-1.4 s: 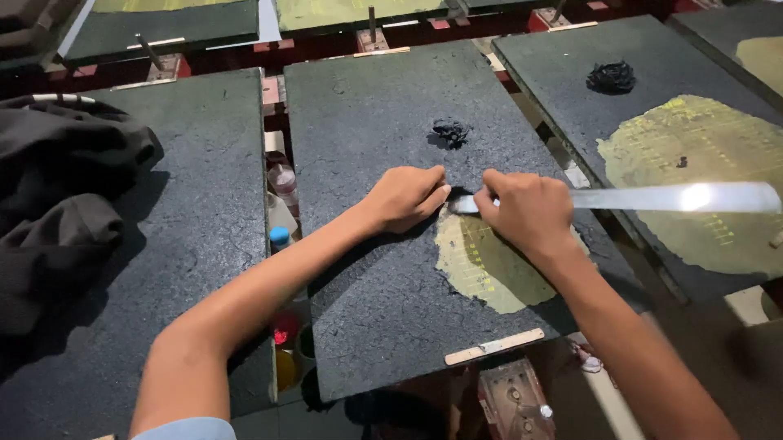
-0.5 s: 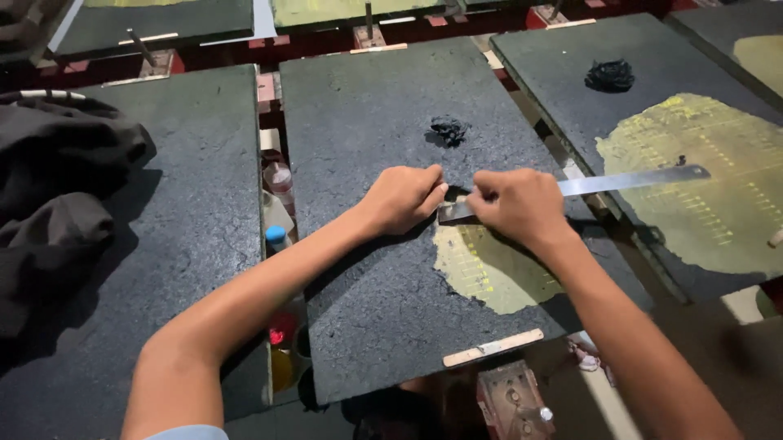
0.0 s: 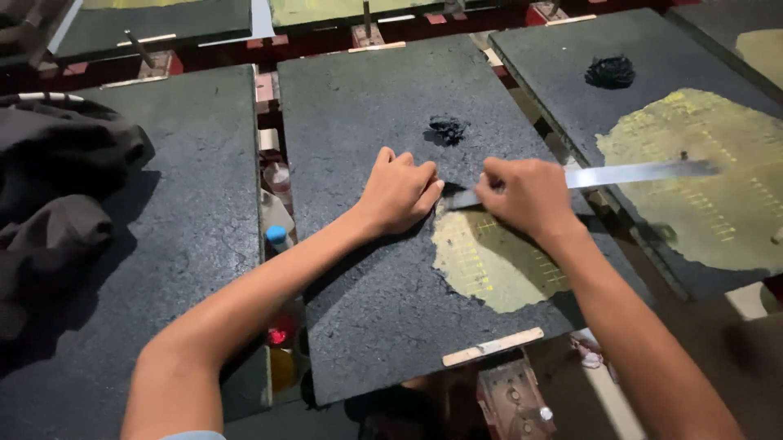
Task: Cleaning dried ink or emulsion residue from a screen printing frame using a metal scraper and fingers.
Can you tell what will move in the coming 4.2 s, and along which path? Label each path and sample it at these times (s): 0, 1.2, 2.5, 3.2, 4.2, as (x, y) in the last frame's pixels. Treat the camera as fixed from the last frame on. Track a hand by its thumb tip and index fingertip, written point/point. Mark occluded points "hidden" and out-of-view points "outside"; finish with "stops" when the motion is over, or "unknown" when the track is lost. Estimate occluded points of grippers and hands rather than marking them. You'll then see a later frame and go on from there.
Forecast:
long steel ruler scraper: (582, 178) (621, 182) (586, 197) (593, 198) (626, 201)
left hand: (436, 184)/(426, 184) (461, 208)/(420, 191) (440, 189)/(425, 193) (443, 189)/(438, 182) (494, 200)/(466, 170)
right hand: (481, 182)/(498, 185) (508, 177)/(526, 177) (479, 182)/(499, 187) (481, 184)/(504, 193) (528, 147)/(546, 174)

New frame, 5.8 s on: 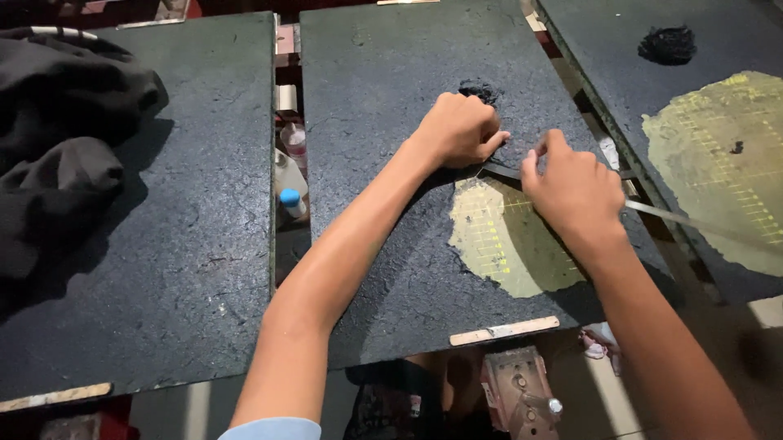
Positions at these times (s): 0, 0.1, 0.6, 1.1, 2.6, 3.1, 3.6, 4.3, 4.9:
long steel ruler scraper: (634, 204) (636, 205) (639, 211) (641, 203) (642, 205) (641, 202) (637, 204) (640, 202) (657, 170)
left hand: (502, 138)/(480, 145) (500, 138)/(479, 146) (500, 137)/(479, 147) (507, 130)/(475, 147) (460, 181)/(461, 185) (463, 174)/(456, 175) (455, 201)/(460, 194) (458, 182)/(454, 180) (462, 154)/(417, 171)
right hand: (535, 159)/(547, 160) (537, 155)/(551, 159) (539, 158)/(554, 174) (530, 162)/(551, 166) (551, 126)/(580, 132) (554, 121)/(576, 131) (557, 117)/(575, 134) (559, 122)/(575, 141) (558, 115)/(581, 120)

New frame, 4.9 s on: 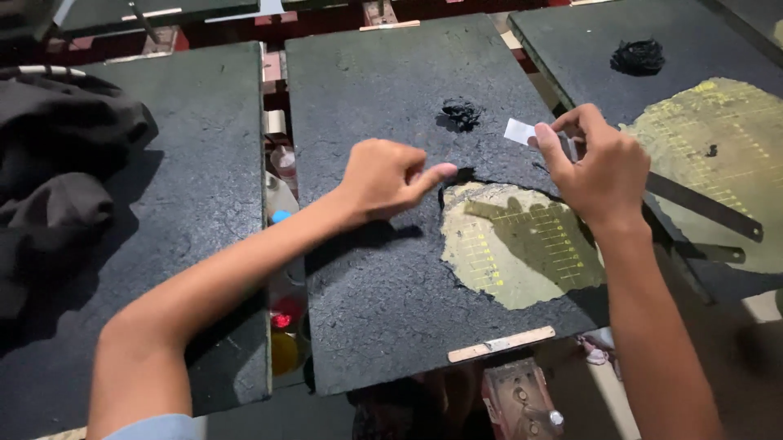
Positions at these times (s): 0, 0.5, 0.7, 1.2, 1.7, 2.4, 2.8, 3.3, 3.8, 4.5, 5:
long steel ruler scraper: (636, 176) (622, 181) (590, 182) (568, 129) (547, 145) (575, 147) (575, 174) (602, 172) (603, 178) (650, 186) (659, 183)
left hand: (448, 170)/(406, 188) (443, 194)/(429, 207) (447, 194)/(422, 201) (441, 184)/(418, 202) (437, 179)/(413, 200) (435, 178)/(415, 201) (434, 179)/(414, 200) (441, 165)/(419, 188) (449, 183)/(440, 177) (488, 197)/(497, 168) (487, 176)/(498, 163)
right hand: (538, 128)/(560, 132) (529, 144)/(543, 148) (483, 199)/(498, 190) (467, 174)/(488, 174) (466, 177)/(482, 175) (481, 165)/(499, 166) (474, 180)/(493, 184) (502, 176)/(520, 183) (492, 156)/(506, 170) (570, 86)/(569, 136) (573, 87)/(576, 145)

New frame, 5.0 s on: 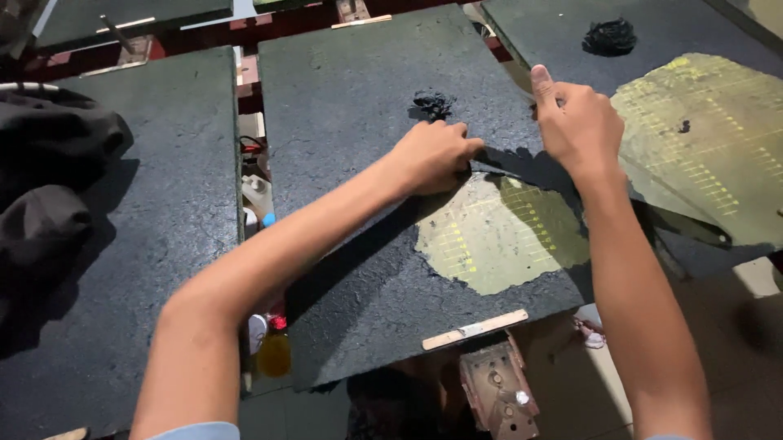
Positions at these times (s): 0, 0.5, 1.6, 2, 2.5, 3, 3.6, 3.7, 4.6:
long steel ruler scraper: (624, 163) (624, 172) (628, 165) (633, 161) (639, 163) stops
left hand: (461, 166)/(471, 153) (463, 155)/(457, 148) (474, 155)/(462, 148) (493, 113)/(478, 130) (471, 160)/(474, 160) (482, 155)/(468, 151) (473, 162)/(479, 162) (477, 160)/(482, 158) (496, 175)/(498, 161)
right hand: (534, 71)/(543, 130) (528, 79)/(549, 134) (535, 75)/(540, 121) (544, 73)/(555, 123) (545, 73)/(547, 111) (544, 72)/(558, 124) (543, 70)/(547, 122) stops

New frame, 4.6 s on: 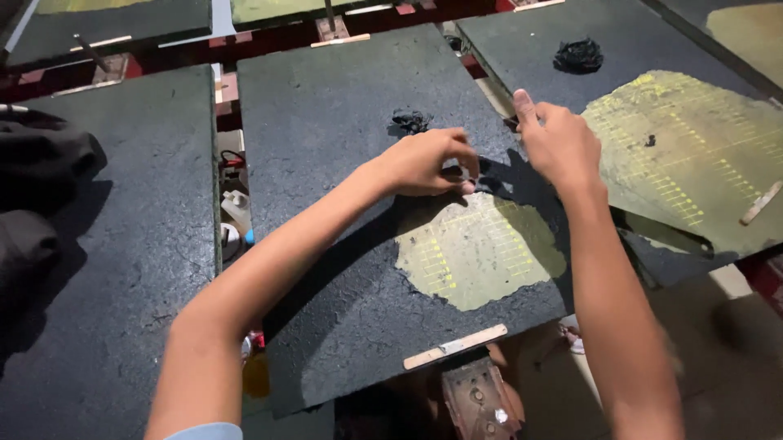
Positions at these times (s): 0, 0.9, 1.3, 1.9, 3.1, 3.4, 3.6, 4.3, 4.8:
long steel ruler scraper: (607, 181) (603, 182) (607, 183) (609, 183) (613, 187) (613, 181) (599, 174) (577, 179) (596, 210)
left hand: (472, 192)/(473, 177) (476, 175)/(469, 166) (487, 138)/(482, 149) (479, 197)/(475, 186) (430, 191)/(542, 243) (467, 191)/(547, 276) (501, 207)/(512, 206) (446, 186)/(448, 169) (435, 147)/(431, 170)
right hand: (515, 92)/(518, 136) (516, 92)/(516, 139) (513, 94)/(522, 127) (521, 91)/(527, 141) (529, 90)/(546, 141) (521, 92)/(532, 141) (500, 108)/(515, 143) (469, 119)/(491, 153) (482, 182)/(489, 174)

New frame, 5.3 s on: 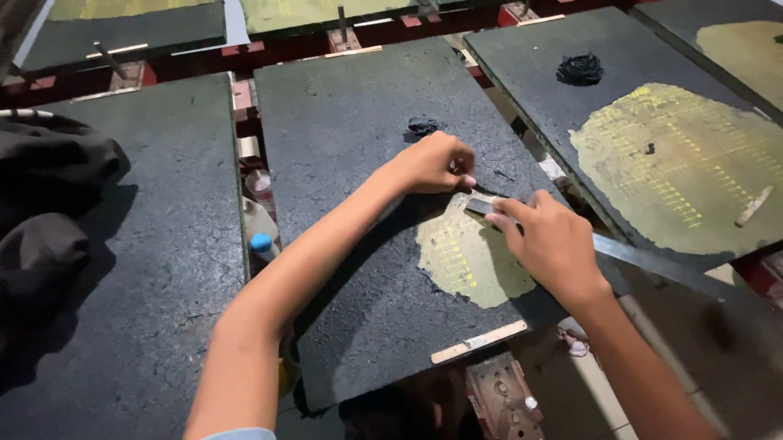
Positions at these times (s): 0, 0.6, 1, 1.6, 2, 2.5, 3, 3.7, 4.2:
long steel ruler scraper: (604, 247) (605, 239) (579, 235) (582, 250) (600, 249) (600, 230) (571, 199) (559, 231) (591, 229)
left hand: (472, 185)/(469, 177) (472, 173)/(465, 172) (472, 171)/(465, 171) (472, 169)/(463, 170) (472, 170)/(462, 171) (460, 203)/(436, 183) (438, 182)/(431, 180) (435, 179)/(425, 178) (449, 158)/(413, 164)
right hand: (496, 213)/(504, 209) (509, 202)/(517, 203) (483, 194)/(496, 200) (492, 203)/(497, 207) (515, 208)/(523, 206) (489, 203)/(498, 203) (453, 198)/(460, 193) (455, 194)/(470, 199) (504, 192)/(525, 206)

